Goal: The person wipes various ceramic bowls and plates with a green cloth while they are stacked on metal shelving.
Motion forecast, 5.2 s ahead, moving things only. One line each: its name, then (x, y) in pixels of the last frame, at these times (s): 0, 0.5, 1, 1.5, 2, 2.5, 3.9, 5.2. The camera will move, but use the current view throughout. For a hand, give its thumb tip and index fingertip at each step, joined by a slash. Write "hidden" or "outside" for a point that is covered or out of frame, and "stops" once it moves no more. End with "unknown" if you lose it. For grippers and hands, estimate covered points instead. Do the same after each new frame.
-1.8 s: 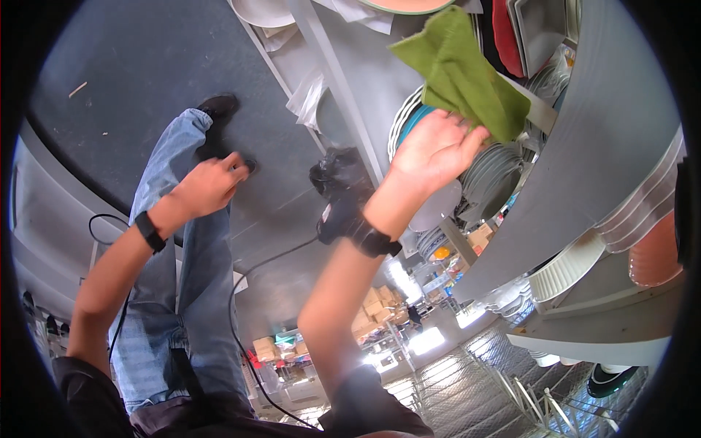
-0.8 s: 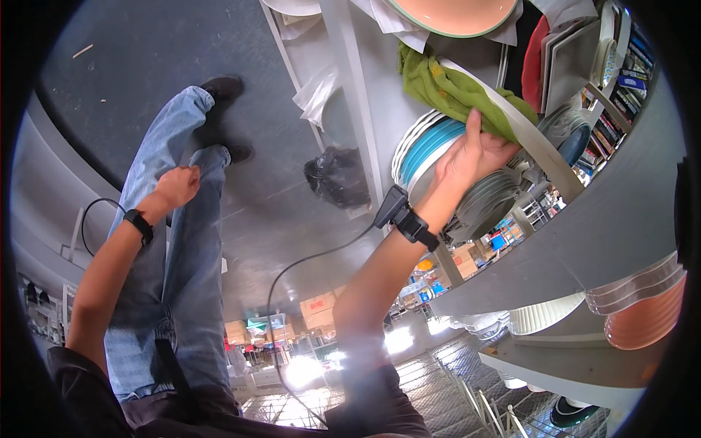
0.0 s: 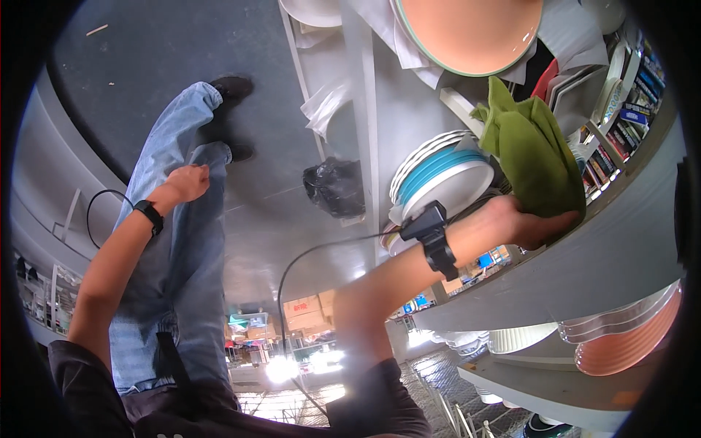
green cloth: (530, 148) (465, 106) (446, 100) (409, 114) (404, 69) (414, 123) outside outside
left hand: (204, 181)/(203, 178) (206, 181)/(205, 179) (199, 168)/(199, 170) (199, 164)/(200, 169) (201, 169)/(201, 173) (195, 160)/(196, 166) outside/(357, 437) outside
right hand: (570, 209)/(572, 208) (493, 105)/(494, 109) (458, 101)/(459, 105) (398, 171)/(429, 179) (415, 63)/(433, 60) (390, 140)/(395, 140) (329, 400)/(348, 388) (292, 413)/(328, 407)

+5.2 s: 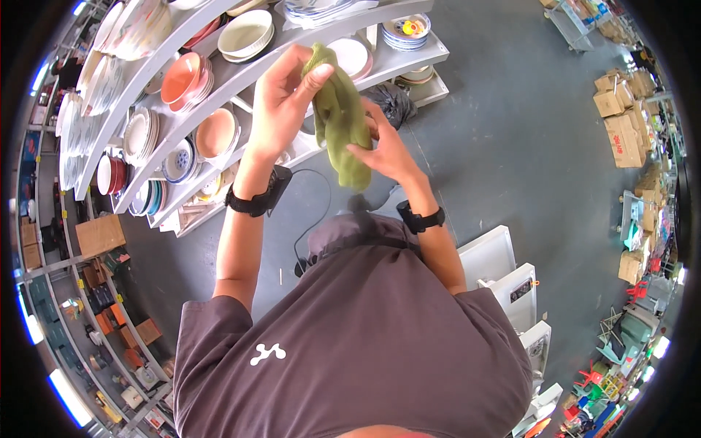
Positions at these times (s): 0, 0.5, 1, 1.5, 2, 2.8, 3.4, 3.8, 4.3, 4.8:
green cloth: (340, 118) (393, 105) (407, 140) (333, 111) (295, 77) (280, 75) (281, 63) (305, 54) (310, 70) (374, 58)
left hand: (328, 68)/(325, 70) (377, 92)/(372, 94) (364, 144)/(366, 140) (309, 138)/(310, 137) (289, 98)/(287, 104) (293, 93)/(288, 95) (287, 96)/(295, 93) (292, 95)/(286, 96) (282, 99)/(294, 97) (335, 98)/(337, 102)
right hand: (348, 154)/(352, 112) (416, 116)/(398, 118) (406, 146)/(402, 139) (344, 102)/(336, 95) (296, 78)/(297, 67) (285, 78)/(285, 72) (282, 67)/(281, 61) (310, 56)/(312, 49) (311, 61)/(313, 61) (373, 45)/(376, 46)

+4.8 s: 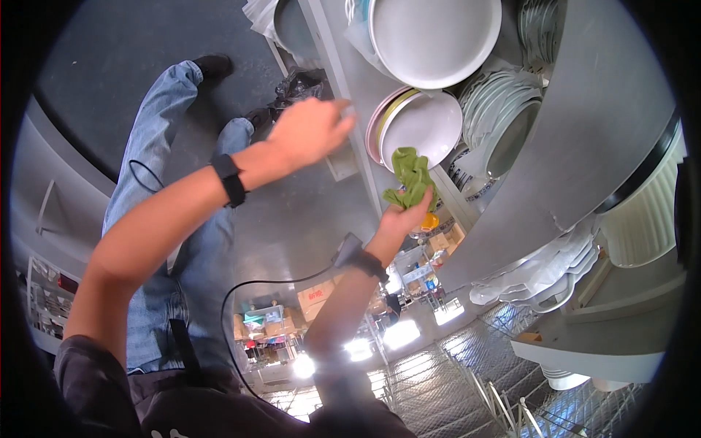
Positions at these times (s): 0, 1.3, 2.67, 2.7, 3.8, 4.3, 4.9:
green cloth: (411, 178) (428, 119) (398, 142) (397, 142) (109, 269) hidden hidden
left hand: (354, 118)/(346, 102) (373, 123)/(378, 85) (380, 125)/(379, 86) (380, 125)/(380, 87) (66, 286)/(64, 272) unknown
right hand: (433, 188)/(429, 182) (423, 121)/(433, 113) (392, 149)/(392, 134) (392, 150)/(391, 135) (143, 271)/(121, 204) unknown

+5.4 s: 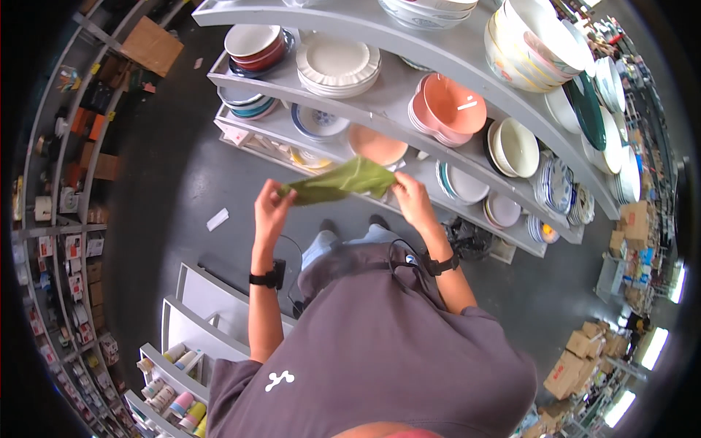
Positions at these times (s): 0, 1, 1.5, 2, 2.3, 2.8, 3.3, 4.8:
green cloth: (340, 182) (392, 198) (394, 162) (398, 137) (393, 131) (401, 134) (383, 129) (391, 161)
left hand: (295, 192)/(288, 192) (363, 201)/(362, 191) (325, 195)/(328, 197) (360, 170)/(353, 166) (369, 159)/(357, 153) stops
right hand: (396, 187)/(392, 176) (385, 204)/(387, 193) (411, 157)/(399, 155) (408, 129)/(409, 127) (386, 132)/(396, 120) (397, 131)/(401, 119) (376, 133)/(379, 123) (398, 164)/(396, 155)

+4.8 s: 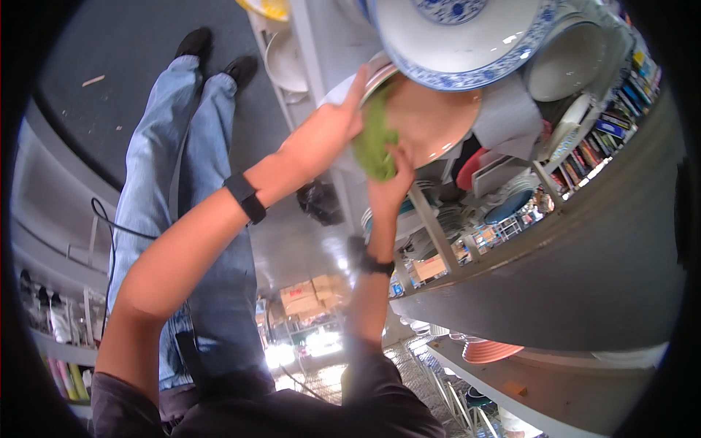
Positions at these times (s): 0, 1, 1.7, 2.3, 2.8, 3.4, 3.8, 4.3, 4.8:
green cloth: (376, 134) (449, 45) (511, 13) (493, 44) (442, 127) (109, 416) hidden hidden hidden
blue and white patterned bowl: (462, 24) (492, 8) (489, 15) (495, 1) (501, 33) stops
left hand: (359, 123)/(361, 73) (408, 11)/outside (413, 30)/outside (416, 23)/outside (408, 8)/outside unknown
right hand: (378, 154)/(392, 142) (434, 53)/(451, 35) (496, 2)/outside (481, 47)/(495, 35) (441, 164)/(464, 108) (145, 424)/(71, 314) unknown

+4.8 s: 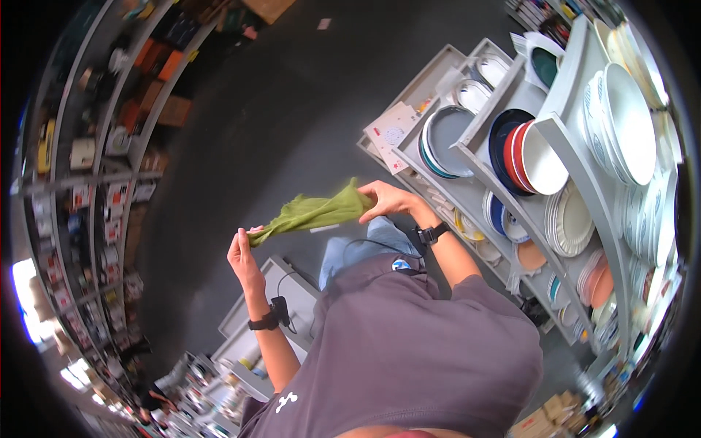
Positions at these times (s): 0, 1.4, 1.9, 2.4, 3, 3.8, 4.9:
green cloth: (312, 212) (412, 135) (446, 130) (451, 142) (460, 150) (467, 161) (455, 164)
left hand: (241, 229)/(258, 230) (371, 102)/(368, 110) (390, 110)/(385, 113) (434, 116)/(431, 113) (436, 138)/(443, 127) (426, 136)/(443, 127) (432, 136)/(443, 126)
right hand: (362, 222)/(351, 205) (403, 142)/(406, 139) (442, 177)/(447, 170) (424, 178)/(447, 186) (451, 161)/(464, 161) (460, 169)/(467, 167) (448, 174)/(456, 173)

